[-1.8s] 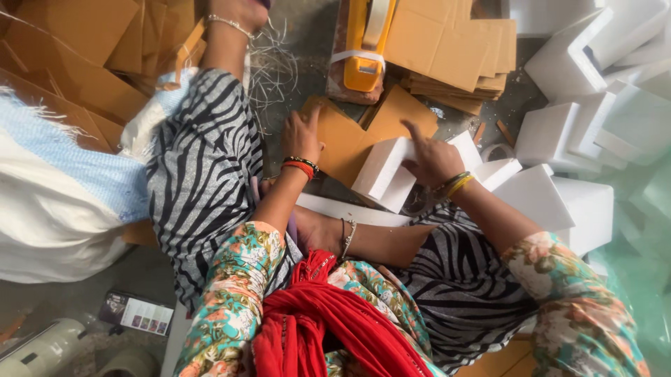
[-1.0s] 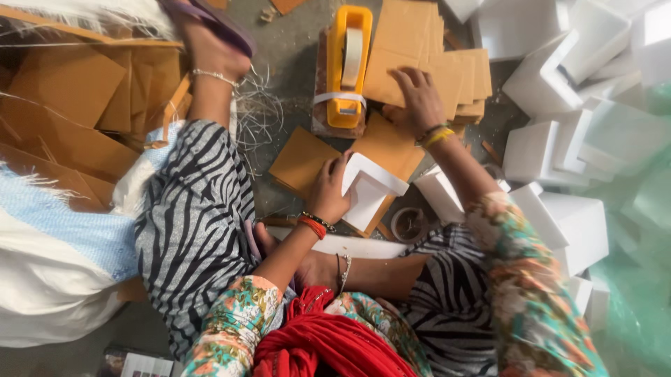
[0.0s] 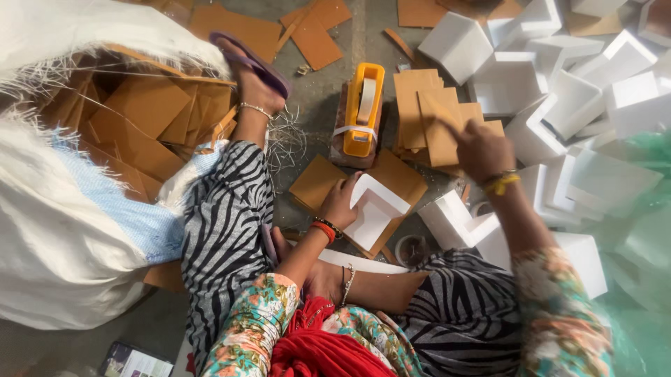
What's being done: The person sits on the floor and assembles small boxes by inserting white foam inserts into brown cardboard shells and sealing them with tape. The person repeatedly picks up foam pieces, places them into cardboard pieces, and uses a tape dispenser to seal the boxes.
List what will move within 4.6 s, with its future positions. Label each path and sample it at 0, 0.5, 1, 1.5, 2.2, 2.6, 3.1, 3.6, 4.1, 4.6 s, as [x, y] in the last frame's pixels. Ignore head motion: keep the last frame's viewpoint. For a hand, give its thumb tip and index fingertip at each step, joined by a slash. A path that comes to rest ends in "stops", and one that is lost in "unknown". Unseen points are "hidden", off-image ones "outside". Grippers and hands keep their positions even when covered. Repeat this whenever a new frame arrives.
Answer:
white foam corner piece: [374, 209] [358, 190] [369, 224] [370, 184] [384, 198] [384, 196] [360, 195] [333, 174] [348, 170] [347, 172]
L-shaped brown cardboard piece: [453, 128] [400, 185] [388, 177] [373, 195] [379, 218] [378, 214] [360, 216] [336, 208] [341, 198] [339, 201]
left hand: [356, 204]/[358, 171] [357, 201]/[353, 167] [353, 195]/[356, 173] [366, 195]/[366, 175] [366, 191]/[367, 171] [360, 208]/[367, 175] [334, 211]/[333, 173] [342, 179]/[334, 159] [345, 173]/[341, 159] [337, 183]/[341, 162]
right hand: [468, 142]/[448, 122] [427, 222]/[440, 185] [429, 197]/[431, 190] [386, 236]/[366, 209] [379, 255]/[366, 218] [369, 241]/[364, 239] [384, 187]/[386, 182] [349, 159]/[353, 167] [365, 121]/[371, 132] [359, 190]/[373, 185]

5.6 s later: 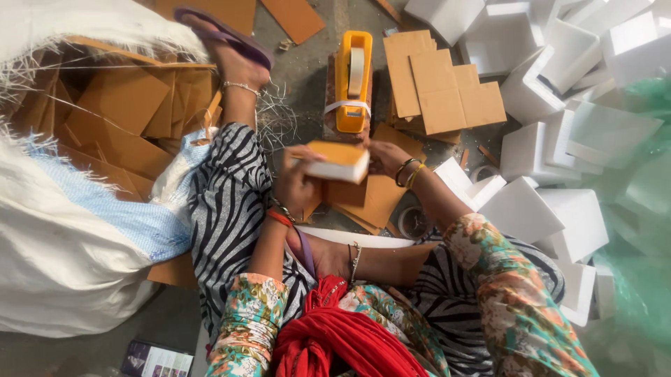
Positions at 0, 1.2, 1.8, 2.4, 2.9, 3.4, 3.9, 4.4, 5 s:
white foam corner piece: [341, 169] [350, 154] [345, 156] [346, 175] [327, 149] [351, 154] [348, 151] [349, 152] [360, 127]
L-shaped brown cardboard piece: [344, 192] [340, 186] [340, 185] [340, 198] [326, 184] [339, 185] [343, 183] [341, 183] [363, 165]
L-shaped brown cardboard piece: [338, 153] hidden hidden [342, 158] hidden hidden hidden hidden [333, 187]
left hand: [307, 174]/[318, 156] [344, 157]/[345, 145] [340, 167]/[345, 145] [325, 178]/[344, 163] [322, 148]/[316, 128] [345, 157]/[347, 144] [349, 160]/[348, 140] [340, 159]/[350, 140] [327, 147]/[318, 125]
right hand: [364, 147]/[357, 148] [363, 166]/[361, 181] [355, 135]/[348, 130] [362, 153]/[357, 156] [353, 158]/[351, 140] [368, 112]/[363, 114] [358, 163]/[368, 167] [361, 125]/[356, 132] [400, 123]/[377, 111]

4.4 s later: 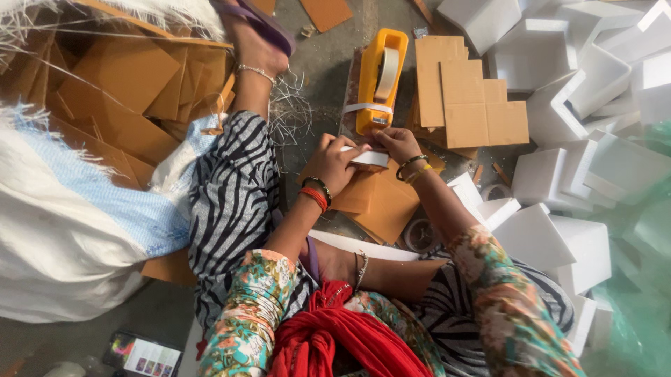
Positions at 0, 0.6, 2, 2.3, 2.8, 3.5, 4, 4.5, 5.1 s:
white foam corner piece: [367, 158] [382, 134] hidden hidden [369, 167] hidden hidden hidden hidden
L-shaped brown cardboard piece: [354, 188] [381, 173] hidden hidden hidden hidden hidden hidden hidden
L-shaped brown cardboard piece: hidden [347, 193] [374, 188] [378, 190] [381, 206] hidden hidden hidden hidden
white foam corner piece: [480, 203] [480, 203] [480, 203] [480, 203] [480, 203] [480, 203] [465, 195] [419, 202] [401, 204]
L-shaped brown cardboard piece: [390, 199] [390, 199] [390, 199] [390, 199] [390, 199] [390, 199] [390, 199] [390, 199] [373, 182]
left hand: [356, 164]/[370, 145] [348, 151]/[341, 128] [369, 166]/[360, 150] [372, 175]/[361, 149] [381, 215]/[383, 173] [347, 187]/[346, 178] [345, 188]/[340, 172] [344, 188]/[335, 167] [344, 184]/[330, 168]
right hand: [378, 130]/[371, 136] [424, 135]/[400, 119] [375, 166]/[388, 149] [371, 120]/[372, 130] [386, 168]/[384, 148] [544, 41]/[532, 44] [470, 188]/[450, 191] [423, 191]/[431, 174] [413, 196]/[421, 180]

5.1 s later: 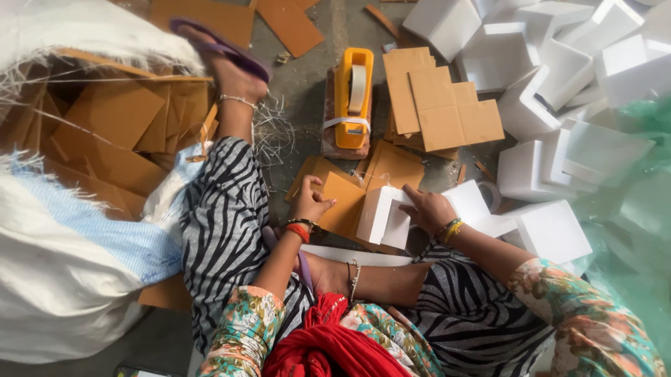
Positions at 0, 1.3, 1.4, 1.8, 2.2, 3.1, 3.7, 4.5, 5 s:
white foam corner piece: [386, 217] [388, 219] [387, 218] [389, 215] [389, 213] [386, 213] [381, 218] [373, 232] [370, 237]
L-shaped brown cardboard piece: [449, 113] [449, 113] [449, 113] [449, 113] [449, 113] [449, 113] [464, 74] [388, 188] [386, 203]
L-shaped brown cardboard piece: [351, 199] [370, 182] stops
left hand: [333, 201]/[318, 187] [366, 217]/[360, 180] [364, 216]/[358, 179] [364, 213]/[364, 176] [364, 212]/[362, 175] [361, 213]/[359, 175] [358, 212]/[356, 178] [360, 213]/[359, 191] [363, 214]/[362, 192]
right hand: [401, 207]/[407, 191] [434, 138]/[430, 138] [520, 111]/[509, 108] [607, 152]/[626, 136] [620, 150]/[646, 139] [539, 135]/[563, 106] [491, 101]/[480, 89] [398, 229]/[376, 208] [400, 250]/[375, 206]

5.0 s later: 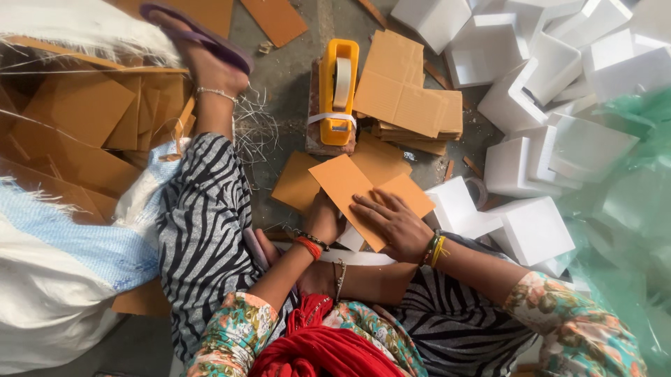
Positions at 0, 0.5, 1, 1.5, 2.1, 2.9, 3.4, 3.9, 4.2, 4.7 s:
white foam corner piece: [350, 237] [349, 218] [345, 188] [359, 203] [360, 206] [329, 177] [327, 182] [325, 176] stops
L-shaped brown cardboard piece: [367, 201] [356, 207] [346, 219] [352, 230] [354, 228] [334, 209] [327, 213] [328, 205] [329, 197] [327, 202]
L-shaped brown cardboard piece: [335, 170] [335, 170] [335, 170] [335, 170] [335, 170] [341, 166] [347, 177] hidden hidden hidden
left hand: [343, 212]/[342, 189] [347, 210]/[342, 185] [342, 201]/[337, 179] [341, 198]/[338, 177] [340, 215]/[338, 177] [328, 188]/[300, 151] [322, 191]/[316, 169] [306, 186]/[312, 169] stops
right hand: [381, 249]/[355, 205] [380, 235]/[354, 210] [379, 265]/[353, 222] [352, 233]/[336, 222] [344, 255]/[330, 255] [354, 189]/[352, 172] [337, 192]/[339, 172] [331, 226]/[339, 204] [312, 233]/[307, 204] [334, 235]/[327, 216]

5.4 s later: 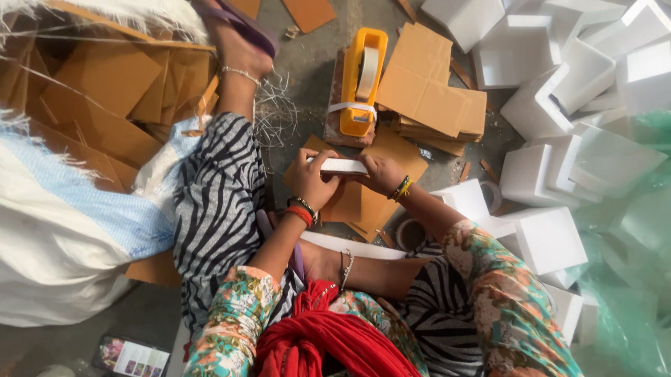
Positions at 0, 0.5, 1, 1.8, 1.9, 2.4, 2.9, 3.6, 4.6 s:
white foam corner piece: [341, 167] [342, 164] [340, 166] [344, 157] [342, 162] [342, 163] [346, 167] [326, 151] [342, 161]
L-shaped brown cardboard piece: [342, 198] [345, 195] [338, 198] [340, 190] [337, 194] [336, 196] [340, 197] [330, 177] [332, 191]
L-shaped brown cardboard piece: hidden [370, 168] [358, 163] hidden hidden hidden hidden [308, 146] hidden
left hand: [336, 177]/[335, 156] [336, 174]/[335, 154] [340, 178]/[335, 154] [335, 168]/[337, 149] [334, 171]/[338, 151] [336, 173]/[339, 155] [323, 173]/[342, 157] [277, 153]/[292, 151] [343, 162]/[343, 151]
right hand: [352, 179]/[358, 159] [353, 179]/[359, 147] [348, 180]/[355, 165] [366, 124]/[372, 120] [362, 101]/[364, 112] [353, 180]/[363, 184] [356, 140]/[359, 145] [355, 164]/[357, 141] [368, 143]/[362, 129]

